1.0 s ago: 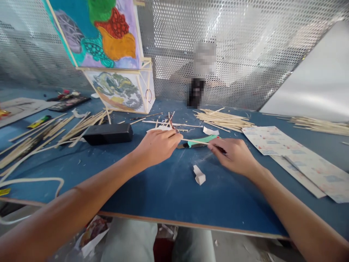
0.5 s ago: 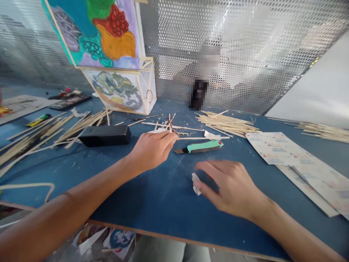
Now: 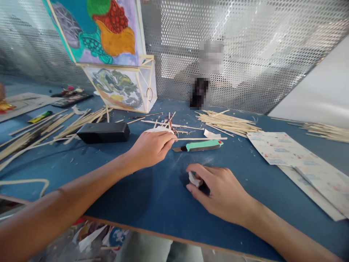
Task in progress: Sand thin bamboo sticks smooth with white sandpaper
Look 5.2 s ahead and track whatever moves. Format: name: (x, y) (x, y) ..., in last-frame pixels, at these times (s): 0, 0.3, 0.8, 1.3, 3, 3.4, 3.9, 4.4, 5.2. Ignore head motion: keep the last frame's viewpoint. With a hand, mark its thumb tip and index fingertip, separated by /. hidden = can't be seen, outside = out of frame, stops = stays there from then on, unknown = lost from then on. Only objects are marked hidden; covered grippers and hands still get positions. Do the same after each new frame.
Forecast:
thin bamboo stick: (194, 139) (194, 140) (194, 144) (197, 143) (193, 155) (194, 161) (194, 168) (194, 171) (198, 170)
small folded piece of white sandpaper: (195, 179) (198, 170) (198, 171) (203, 166) hidden (219, 141) (205, 165) (201, 169) (202, 172)
left hand: (173, 140)/(176, 141) (173, 140)/(176, 141) (174, 142)/(177, 144) (176, 143)/(177, 145) (178, 153)/(183, 156) (178, 157)/(186, 160) (182, 168)/(186, 170) (184, 169)/(189, 169) (180, 170)/(184, 173)
right hand: (192, 184)/(187, 175) (195, 173)/(192, 166) (199, 174)/(194, 171) (203, 170)/(199, 167) unknown

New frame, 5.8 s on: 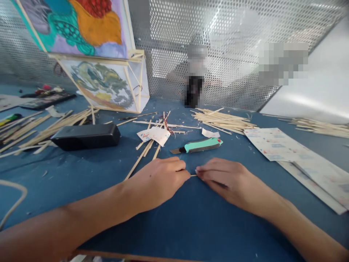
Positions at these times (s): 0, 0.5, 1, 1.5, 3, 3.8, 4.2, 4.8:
thin bamboo stick: (195, 175) (198, 176) (196, 175) (195, 178) (196, 176) (202, 175) stops
small folded piece of white sandpaper: (198, 172) (206, 175) (222, 173) hidden (225, 177) (225, 177) (225, 177) (229, 177)
left hand: (184, 177)/(183, 183) (182, 185)/(181, 188) (185, 189)/(187, 184) (186, 186)/(181, 185) (186, 181)/(181, 181) (184, 191)/(191, 183) (185, 190)/(190, 182) (185, 190)/(191, 181)
right hand: (205, 181)/(199, 184) (212, 183)/(199, 182) (230, 187)/(221, 165) (187, 97)/(193, 96) unknown

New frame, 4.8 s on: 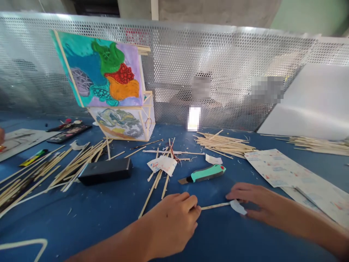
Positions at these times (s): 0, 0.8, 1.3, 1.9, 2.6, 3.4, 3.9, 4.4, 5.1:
thin bamboo stick: (212, 207) (209, 199) (210, 194) (209, 194) (208, 191) (208, 197) stops
small folded piece of white sandpaper: (238, 207) (213, 195) (210, 206) (214, 213) (209, 203) (208, 194) (213, 199) (207, 198) (208, 200)
left hand: (199, 226)/(203, 213) (194, 218)/(204, 216) (197, 209)/(204, 213) (206, 216)/(208, 210) (208, 199)/(207, 212) (210, 235)/(205, 218) (201, 227)/(205, 217) (206, 237)/(206, 217) (199, 227)/(205, 220)
right hand: (243, 214)/(227, 202) (213, 195)/(209, 191) (213, 208)/(208, 207) (213, 203)/(208, 198) (211, 210)/(204, 192) (223, 203)/(208, 197) (230, 209)/(209, 201) (221, 203)/(208, 198) (226, 200)/(208, 197)

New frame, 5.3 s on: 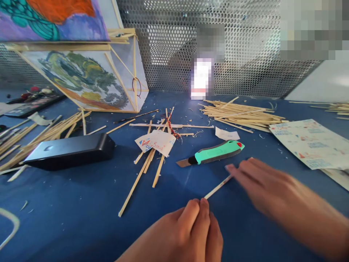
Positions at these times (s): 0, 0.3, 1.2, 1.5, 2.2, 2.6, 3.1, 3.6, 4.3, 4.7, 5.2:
small folded piece of white sandpaper: (230, 169) (233, 165) (235, 169) (237, 168) (230, 177) (224, 189) (223, 189) (227, 181) (231, 175) (226, 184) (233, 171)
left hand: (202, 228)/(210, 217) (205, 230)/(213, 219) (234, 253)/(229, 210) (211, 228)/(219, 216) (226, 239)/(228, 211) (207, 222)/(215, 218) (209, 220)/(216, 217) (209, 218)/(215, 215) (208, 219)/(215, 217) (211, 223)/(216, 218) (208, 224)/(216, 218)
right hand: (257, 185)/(230, 176) (251, 184)/(225, 174) (254, 192)/(230, 185) (254, 189)/(232, 187) (250, 192)/(229, 191) (250, 196)/(229, 198) (246, 198)/(228, 203) (248, 195)/(230, 193) (247, 197)/(229, 193) (248, 200)/(232, 200) (247, 182)/(232, 177)

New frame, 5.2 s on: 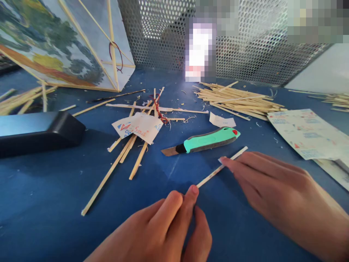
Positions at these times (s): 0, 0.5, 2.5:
thin bamboo stick: (209, 178) (206, 179) (207, 187)
small folded piece of white sandpaper: (223, 161) (230, 153) (220, 171)
left hand: (189, 225)/(199, 215) (182, 230)/(189, 216) (203, 221)/(210, 197)
right hand: (238, 173)/(222, 168) (241, 157)/(229, 154) (235, 194)/(220, 198)

